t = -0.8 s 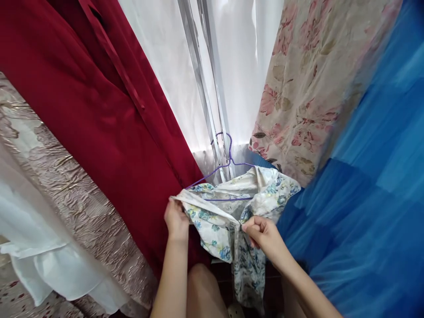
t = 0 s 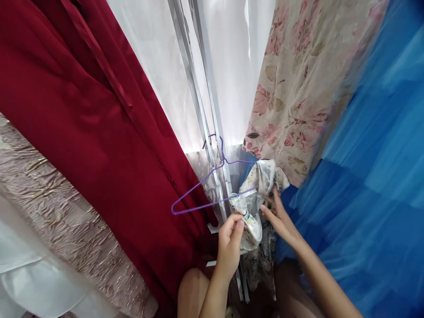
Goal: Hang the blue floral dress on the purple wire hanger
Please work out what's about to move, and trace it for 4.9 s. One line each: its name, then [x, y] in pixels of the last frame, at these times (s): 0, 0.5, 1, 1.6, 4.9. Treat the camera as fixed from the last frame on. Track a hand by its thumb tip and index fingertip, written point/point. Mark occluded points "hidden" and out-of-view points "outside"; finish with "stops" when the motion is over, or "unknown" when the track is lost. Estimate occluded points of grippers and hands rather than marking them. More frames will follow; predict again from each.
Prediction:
blue floral dress: [257, 216] [260, 242] [241, 261] [215, 242] [217, 250]
left hand: [241, 220]/[245, 223] [258, 249]/[262, 242] [213, 261]/[211, 258] [176, 192]/[184, 185] unknown
right hand: [264, 206]/[275, 190] [244, 231]/[240, 238] [255, 220]/[257, 222] [250, 204]/[241, 206] [243, 257]/[249, 275]

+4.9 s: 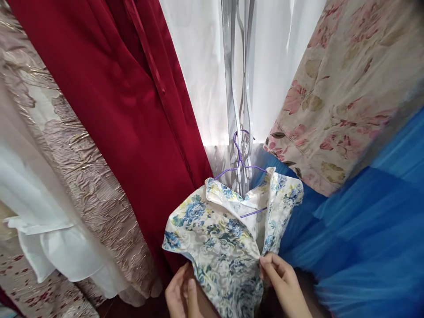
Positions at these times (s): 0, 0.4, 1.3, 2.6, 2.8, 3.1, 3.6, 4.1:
blue floral dress: [232, 246] [239, 227] [243, 235] [273, 293] [314, 279] [275, 247] [239, 230] [251, 233]
purple wire hanger: [241, 173] [241, 173] [241, 173] [241, 173] [241, 173] [241, 173] [231, 171] [235, 166]
right hand: [260, 257]/[265, 277] [254, 237]/[260, 261] [242, 192]/[244, 202] outside [314, 256]/[324, 268] [283, 182]/[281, 181] [264, 178]/[256, 175] [285, 191]/[285, 186]

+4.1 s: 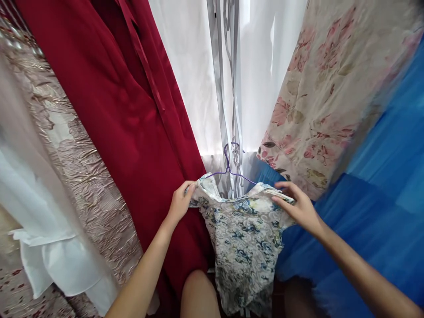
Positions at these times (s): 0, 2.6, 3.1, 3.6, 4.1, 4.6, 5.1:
blue floral dress: [244, 238] hidden [236, 237] [230, 233] [254, 231] [236, 238] [246, 241]
purple wire hanger: [229, 175] [242, 172] stops

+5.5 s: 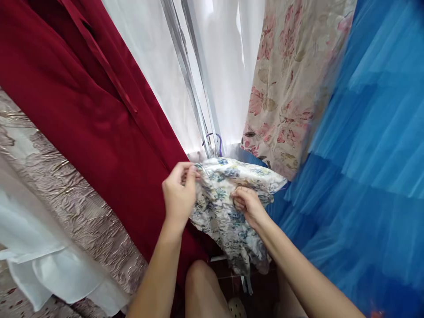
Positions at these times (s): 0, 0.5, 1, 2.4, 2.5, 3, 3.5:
blue floral dress: [233, 208] [231, 221] [229, 215] [229, 247] [240, 255] [262, 246] [257, 239]
left hand: [201, 171]/[202, 172] [214, 184]/[217, 188] [164, 193]/[165, 196] [261, 255]/[265, 255] [233, 242]/[233, 235] [222, 259]/[216, 259] unknown
right hand: [231, 193]/[237, 200] [217, 183]/[218, 195] [234, 211]/[242, 224] [243, 229]/[245, 241] [239, 240]/[236, 242] [264, 209]/[261, 212] [257, 200]/[248, 185]

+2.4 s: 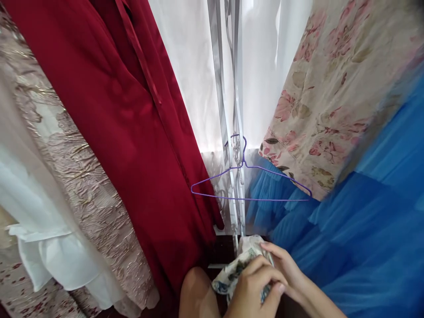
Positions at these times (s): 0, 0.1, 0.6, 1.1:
blue floral dress: [242, 265] [256, 279] [283, 273] [278, 264]
left hand: [283, 286]/[288, 287] [249, 261]/[250, 253] [232, 277]/[223, 274] unknown
right hand: [259, 246]/[260, 261] [255, 260]/[250, 260] [290, 230]/[286, 232] [281, 217]/[271, 197]

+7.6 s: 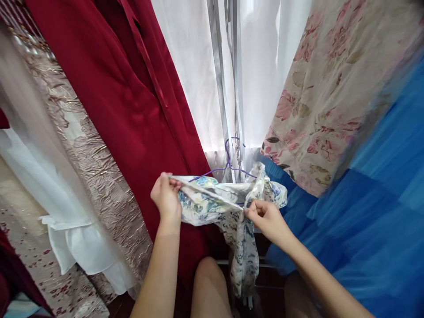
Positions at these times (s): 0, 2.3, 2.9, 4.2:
blue floral dress: [235, 216] [236, 237] [231, 220] [243, 233]
left hand: [167, 173]/[172, 176] [201, 249]/[203, 237] [186, 192]/[190, 184] [198, 178]/[200, 184]
right hand: [244, 210]/[254, 219] [253, 179]/[256, 185] [256, 177]/[255, 182] [283, 195]/[287, 207]

